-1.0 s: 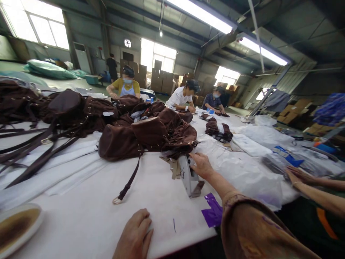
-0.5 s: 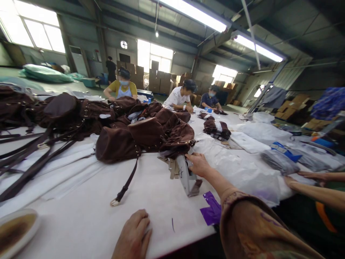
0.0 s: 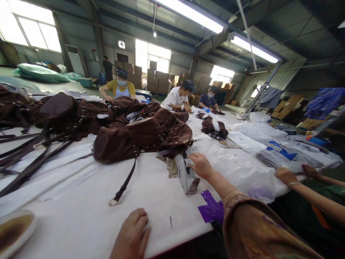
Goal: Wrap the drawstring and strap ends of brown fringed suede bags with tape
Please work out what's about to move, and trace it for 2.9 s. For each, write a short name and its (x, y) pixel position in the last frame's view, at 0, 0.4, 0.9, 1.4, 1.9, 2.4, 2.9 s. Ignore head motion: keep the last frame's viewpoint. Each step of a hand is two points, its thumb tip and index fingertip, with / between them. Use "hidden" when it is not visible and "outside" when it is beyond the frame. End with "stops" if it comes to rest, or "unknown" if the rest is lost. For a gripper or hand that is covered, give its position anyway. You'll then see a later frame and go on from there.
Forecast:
right hand: (191, 165)/(188, 159) (190, 162)/(191, 165) (190, 161)/(191, 164) (200, 175)/(201, 180) (202, 188)/(199, 190) (197, 182)/(197, 186) (218, 221)/(219, 231)

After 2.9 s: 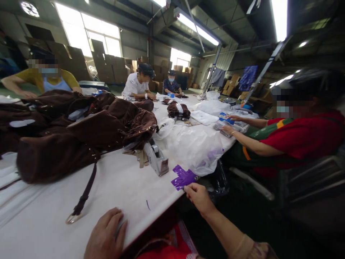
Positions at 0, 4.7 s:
left hand: (126, 222)/(124, 215) outside
right hand: (184, 186)/(187, 193) (125, 197)/(119, 192)

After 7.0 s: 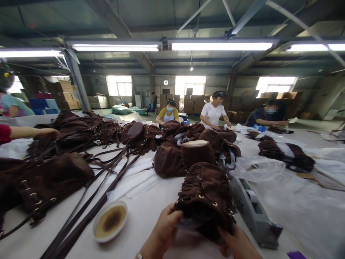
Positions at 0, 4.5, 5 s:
brown fringed suede bag: (206, 196) hidden (307, 188)

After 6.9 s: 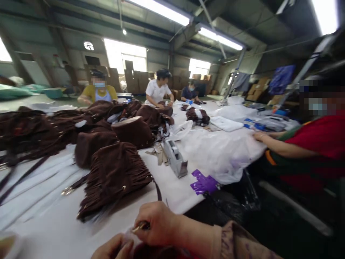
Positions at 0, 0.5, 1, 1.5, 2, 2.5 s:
brown fringed suede bag: (116, 177) (162, 160) (147, 167) (125, 171) (122, 172) (120, 175)
translucent strap sleeve: (129, 238) (143, 223) (156, 210) (144, 229) (141, 237) (141, 225)
right hand: (134, 238)/(136, 233) (152, 209)/(155, 201) (165, 195)/(162, 197) (157, 200)/(155, 204) (153, 209)/(157, 212) (158, 216)/(158, 213)

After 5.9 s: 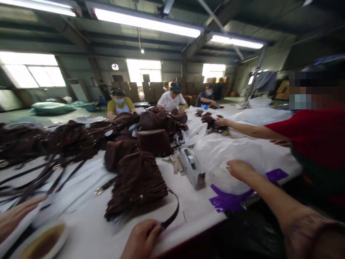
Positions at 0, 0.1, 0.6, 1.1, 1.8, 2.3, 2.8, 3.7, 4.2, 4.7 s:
translucent strap sleeve: hidden (159, 230) (155, 247) (158, 242) (159, 242) (161, 250) (165, 236) (167, 232) (171, 215) (172, 213)
right hand: (227, 166)/(229, 167) (221, 174)/(225, 178) (165, 230)/(163, 234) (168, 235)/(162, 241) (175, 211)/(178, 219) (166, 220)/(174, 228) (171, 200)/(176, 205) (173, 202)/(173, 204) (170, 190)/(169, 192) (169, 192)/(169, 194)

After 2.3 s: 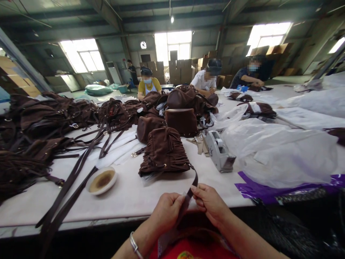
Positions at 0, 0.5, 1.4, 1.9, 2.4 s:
translucent strap sleeve: (184, 205) (188, 197) (189, 194) (193, 183) (195, 182)
left hand: (186, 195)/(186, 213) (186, 187)/(182, 204) (192, 171)/(191, 184) (198, 195)/(196, 197) (197, 199)/(197, 200)
right hand: (191, 185)/(196, 193) (195, 171)/(199, 177) (197, 174)/(197, 175) (194, 164)/(194, 165) (193, 165)/(193, 167)

